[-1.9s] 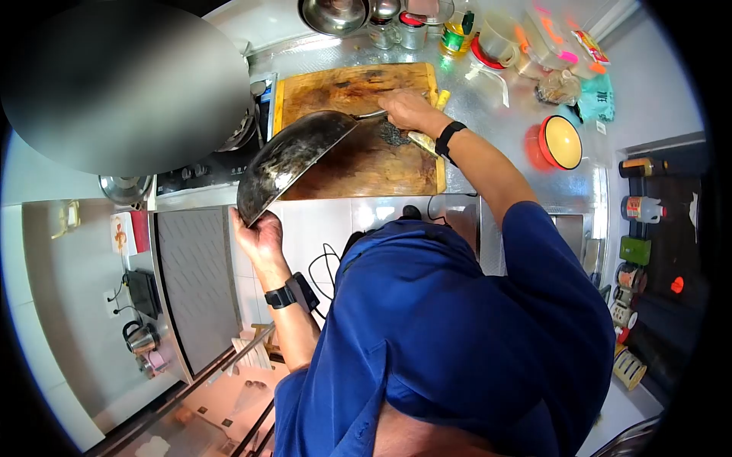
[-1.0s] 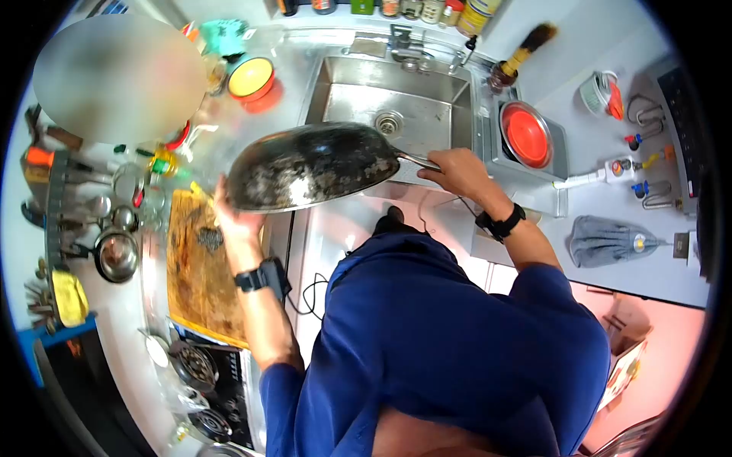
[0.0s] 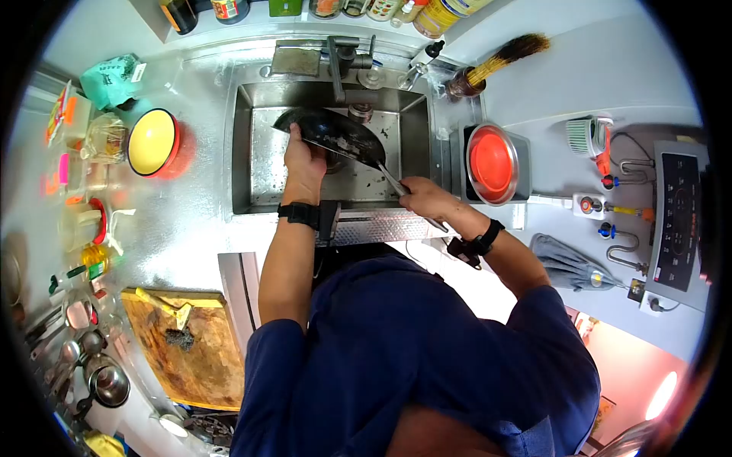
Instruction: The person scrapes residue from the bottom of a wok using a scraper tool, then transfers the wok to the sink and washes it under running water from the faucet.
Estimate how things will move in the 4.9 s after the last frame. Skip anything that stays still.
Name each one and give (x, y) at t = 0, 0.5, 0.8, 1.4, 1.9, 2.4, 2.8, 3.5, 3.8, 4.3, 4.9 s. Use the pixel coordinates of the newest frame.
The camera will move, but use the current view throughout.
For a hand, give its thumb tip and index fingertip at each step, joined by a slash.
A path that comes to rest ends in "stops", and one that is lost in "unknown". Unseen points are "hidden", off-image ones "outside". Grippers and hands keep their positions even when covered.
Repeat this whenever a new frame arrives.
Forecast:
black wok with metal handle: (333, 135) (324, 127) (330, 126) (351, 127) (363, 135) (365, 137) (366, 137) (368, 143) (351, 151) (369, 142) (361, 156)
left hand: (292, 125)/(305, 120) (333, 118)/(341, 122) (317, 112)/(330, 120) (334, 107)/(342, 120) (338, 108)/(344, 120) (340, 108)/(351, 117) (339, 120)/(347, 127) (323, 142)/(336, 142) (310, 138)/(322, 140) (317, 133)/(326, 139) (315, 130)/(322, 140)
right hand: (400, 198)/(403, 192) (385, 187)/(385, 174) (386, 63)/(371, 40) (385, 88)/(378, 68) (377, 65)/(377, 53) (373, 105)/(374, 89) (358, 141)/(360, 116) (333, 159)/(327, 136) (345, 130)/(345, 111) (339, 149)/(345, 129) (336, 124)/(334, 109)

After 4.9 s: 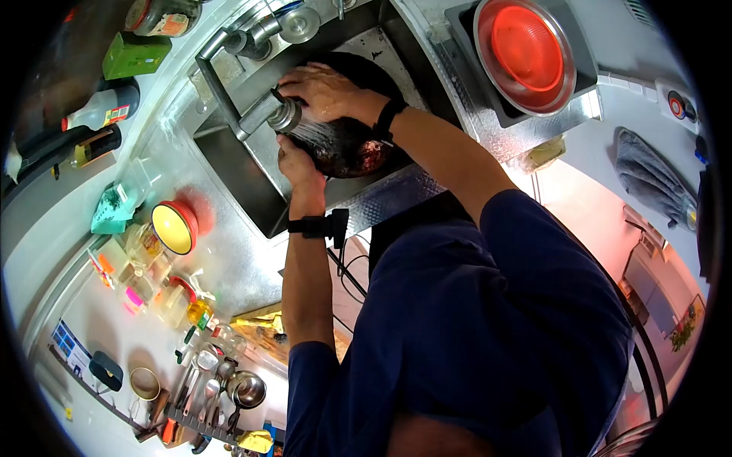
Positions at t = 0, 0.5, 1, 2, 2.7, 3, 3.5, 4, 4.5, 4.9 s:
black wok with metal handle: (347, 121) (349, 115) (345, 129) (345, 116) (320, 137) (319, 131) (313, 130) (308, 132) (316, 139) (312, 148)
left hand: (276, 135)/(297, 128) (301, 121)/(299, 119) (311, 105)/(311, 111) (299, 143)/(318, 128) (258, 143)/(276, 143) (259, 162)/(274, 149) (260, 171)/(271, 151) (265, 179)/(278, 155) (284, 180)/(297, 165) (280, 191)/(288, 172)
right hand: (291, 113)/(280, 96) (306, 91)/(295, 68) (302, 95)/(315, 87) (312, 74)/(331, 67) (297, 88)/(281, 74) (277, 156)/(264, 118) (343, 66)/(336, 69) (365, 80)/(352, 87) (324, 170)/(323, 136) (311, 149)/(308, 115)

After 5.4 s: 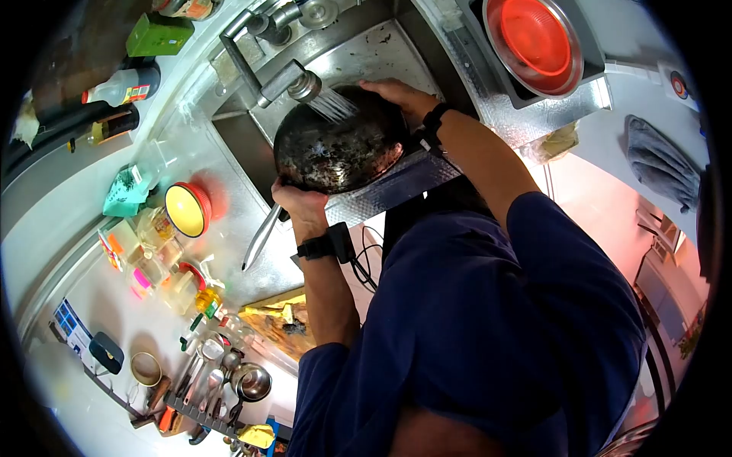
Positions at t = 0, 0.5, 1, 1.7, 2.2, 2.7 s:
black wok with metal handle: (339, 139) (321, 151) (307, 155) (330, 121) (323, 138) (314, 147)
metal faucet lever: outside outside outside outside (250, 36) (250, 36)
left hand: (284, 169)/(295, 148) (260, 195)/(274, 169) (254, 192)/(266, 162) (299, 130)/(313, 118) (289, 143)/(293, 131) (269, 194)/(283, 178)
right hand: (358, 83)/(363, 92) (334, 94)/(355, 84) (334, 120)/(338, 105) outside (391, 58)/(404, 51) (381, 118)/(366, 129)

